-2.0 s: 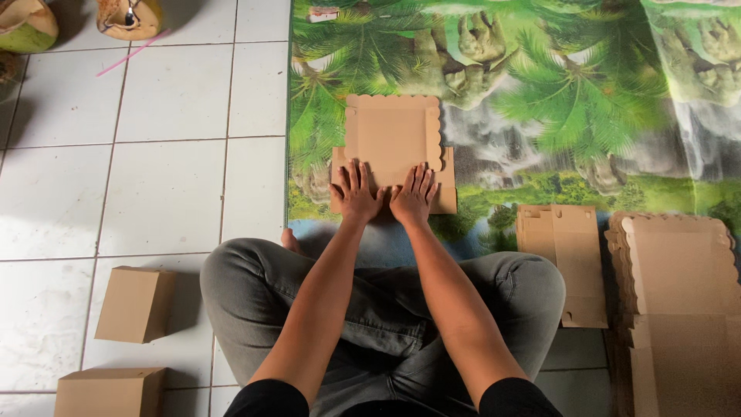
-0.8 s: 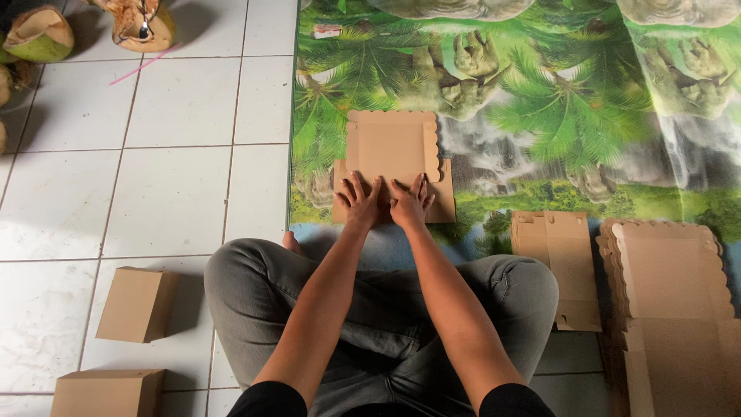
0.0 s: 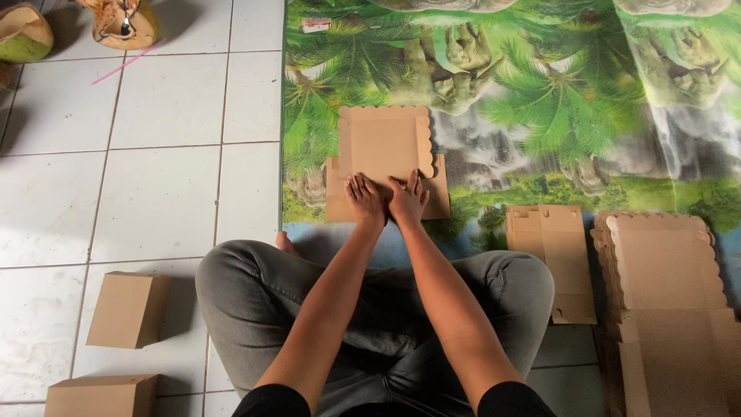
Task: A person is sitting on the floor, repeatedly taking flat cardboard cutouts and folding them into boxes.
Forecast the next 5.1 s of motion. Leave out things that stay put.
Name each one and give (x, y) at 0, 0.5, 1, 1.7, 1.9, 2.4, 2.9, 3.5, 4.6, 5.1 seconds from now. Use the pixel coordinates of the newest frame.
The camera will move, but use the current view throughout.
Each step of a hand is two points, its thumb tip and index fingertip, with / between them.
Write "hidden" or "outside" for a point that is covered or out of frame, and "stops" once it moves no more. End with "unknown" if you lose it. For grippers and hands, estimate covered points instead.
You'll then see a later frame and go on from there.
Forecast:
scalloped brown cardboard box cutout: (387, 160) (388, 160) (385, 161) (385, 168) (390, 175) (380, 173) (404, 172) (409, 167) (403, 167) (411, 168)
left hand: (382, 200)/(364, 179) (369, 197)/(368, 176) (367, 203)/(365, 179) (386, 204)/(384, 205) (380, 182)/(376, 186) (346, 186)/(322, 186) (381, 206)/(365, 211) (383, 207)/(365, 189) (389, 222)/(368, 193) (387, 246)/(373, 207)
right hand: (398, 197)/(388, 179) (381, 200)/(372, 177) (391, 197)/(389, 176) (404, 203)/(421, 180) (416, 204)/(456, 192) (382, 209)/(416, 183) (409, 196)/(417, 180) (393, 202)/(400, 180) (340, 157)/(355, 135) (348, 196)/(355, 187)

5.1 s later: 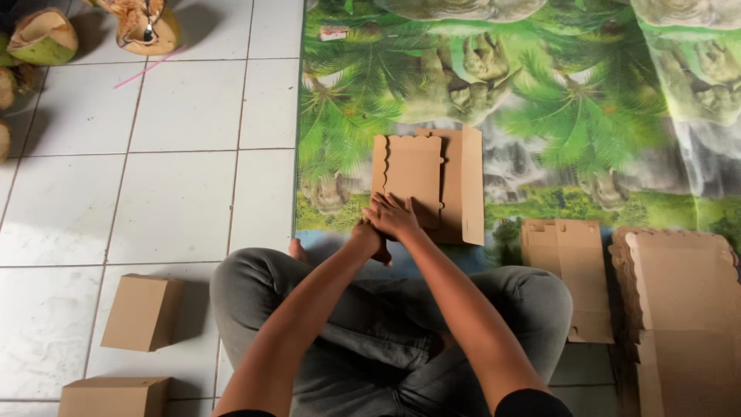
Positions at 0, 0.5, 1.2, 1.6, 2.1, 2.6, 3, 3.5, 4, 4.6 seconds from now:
left hand: (401, 262)/(387, 220) (388, 268)/(383, 226) (399, 271)/(393, 238) (388, 265)/(380, 243) (394, 277)/(381, 228) (409, 270)/(399, 229) (401, 284)/(394, 234) (404, 286)/(387, 233) (413, 206)/(391, 208) (360, 200)/(348, 186)
right hand: (362, 210)/(369, 200) (361, 181)/(373, 163) (366, 221)/(368, 218) (367, 215)/(368, 208) (361, 168)/(370, 154) (358, 208)/(366, 201) (363, 214)/(370, 204) (355, 169)/(375, 147) (364, 227)/(372, 207) (450, 201)/(485, 188)

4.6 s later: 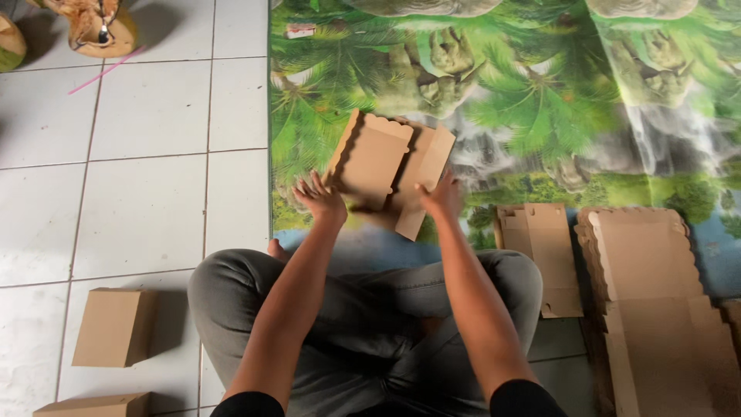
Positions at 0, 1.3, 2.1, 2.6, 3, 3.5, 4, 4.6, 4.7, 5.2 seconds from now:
scalloped brown cardboard box cutout: (388, 170) (331, 160) (346, 163) (355, 154) (342, 157) (339, 154) (357, 152) (334, 154) (333, 153) (320, 169)
left hand: (332, 188)/(319, 176) (345, 191)/(331, 163) (399, 246)/(387, 204) (397, 241)/(389, 196) (404, 206)/(390, 173) (329, 184)/(311, 183) (327, 192)/(326, 181) (368, 215)/(357, 211) (374, 205)/(367, 199) (390, 220)/(372, 196)
right hand: (417, 183)/(449, 170) (325, 248)/(337, 242) (412, 213)/(431, 191) (414, 212)/(434, 189) (407, 191)/(440, 179) (406, 200)/(418, 194) (400, 193)/(436, 193) (402, 198)/(413, 180) (405, 199)/(414, 182) (406, 185)/(411, 183)

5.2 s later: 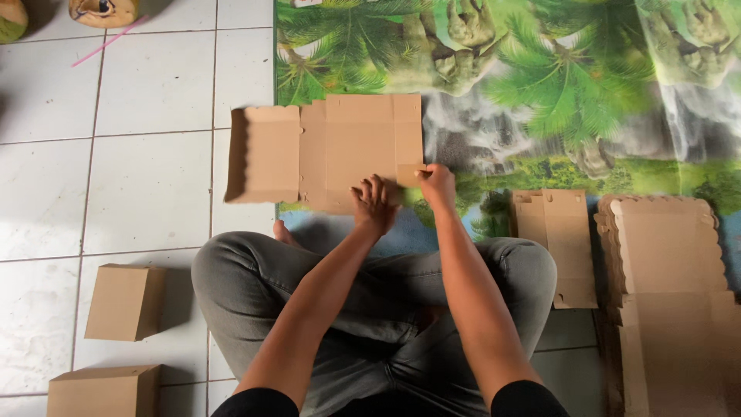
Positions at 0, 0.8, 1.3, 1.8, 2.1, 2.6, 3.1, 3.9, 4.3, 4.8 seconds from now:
left hand: (400, 208)/(382, 182) (407, 212)/(404, 183) (409, 211)/(407, 183) (408, 211)/(406, 183) (407, 211)/(405, 184) (403, 209)/(403, 177) (407, 216)/(402, 176) (406, 222)/(398, 170) (390, 205)/(396, 184) (372, 176)/(348, 155)
right hand: (418, 172)/(423, 169) (420, 216)/(420, 186) (419, 215)/(420, 185) (423, 211)/(421, 182) (418, 200)/(421, 169) (411, 198)/(418, 163) (427, 211)/(428, 183) (415, 206)/(412, 180) (411, 203)/(405, 184) (412, 213)/(398, 187)

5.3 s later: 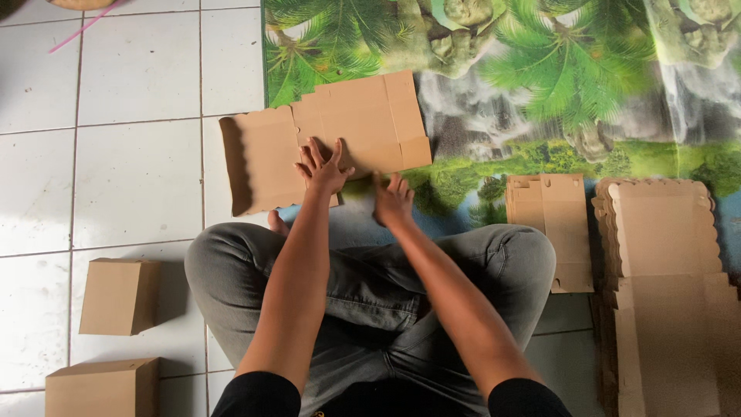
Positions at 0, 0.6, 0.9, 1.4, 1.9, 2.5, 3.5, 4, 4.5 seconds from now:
scalloped brown cardboard box cutout: (326, 139) (328, 139) (326, 137) (329, 143) (325, 141) (326, 136) (330, 129) (340, 133) (355, 131)
left hand: (354, 168)/(338, 140) (345, 167)/(340, 138) (344, 167)/(339, 140) (393, 173)/(393, 162) (361, 193)/(350, 181) (350, 191)/(329, 164) (386, 173)/(400, 153) (390, 179)/(405, 152) (368, 186)/(364, 150)
right hand: (382, 206)/(376, 170) (354, 215)/(343, 183) (389, 201)/(382, 172) (414, 196)/(400, 167) (409, 193)/(396, 170) (410, 196)/(397, 169) (405, 199)/(397, 168) (407, 192)/(405, 166) (410, 188)/(398, 164)

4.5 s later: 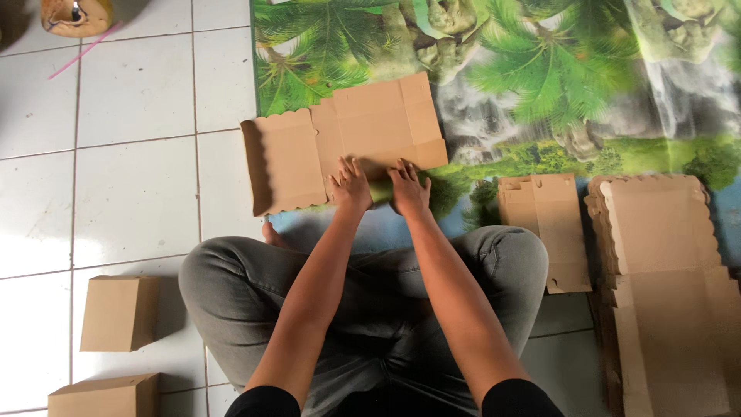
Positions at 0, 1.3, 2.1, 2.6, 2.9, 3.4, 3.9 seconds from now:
left hand: (359, 194)/(354, 160) (331, 179)/(323, 180) (347, 192)/(334, 181) (337, 179)/(333, 177) (336, 178)/(316, 173) (333, 179)/(317, 174) (321, 187)/(320, 181)
right hand: (402, 195)/(389, 172) (401, 196)/(390, 170) (395, 199)/(389, 169) (378, 198)/(367, 183) (366, 207)/(352, 185) (344, 210)/(326, 188) (355, 215)/(345, 181)

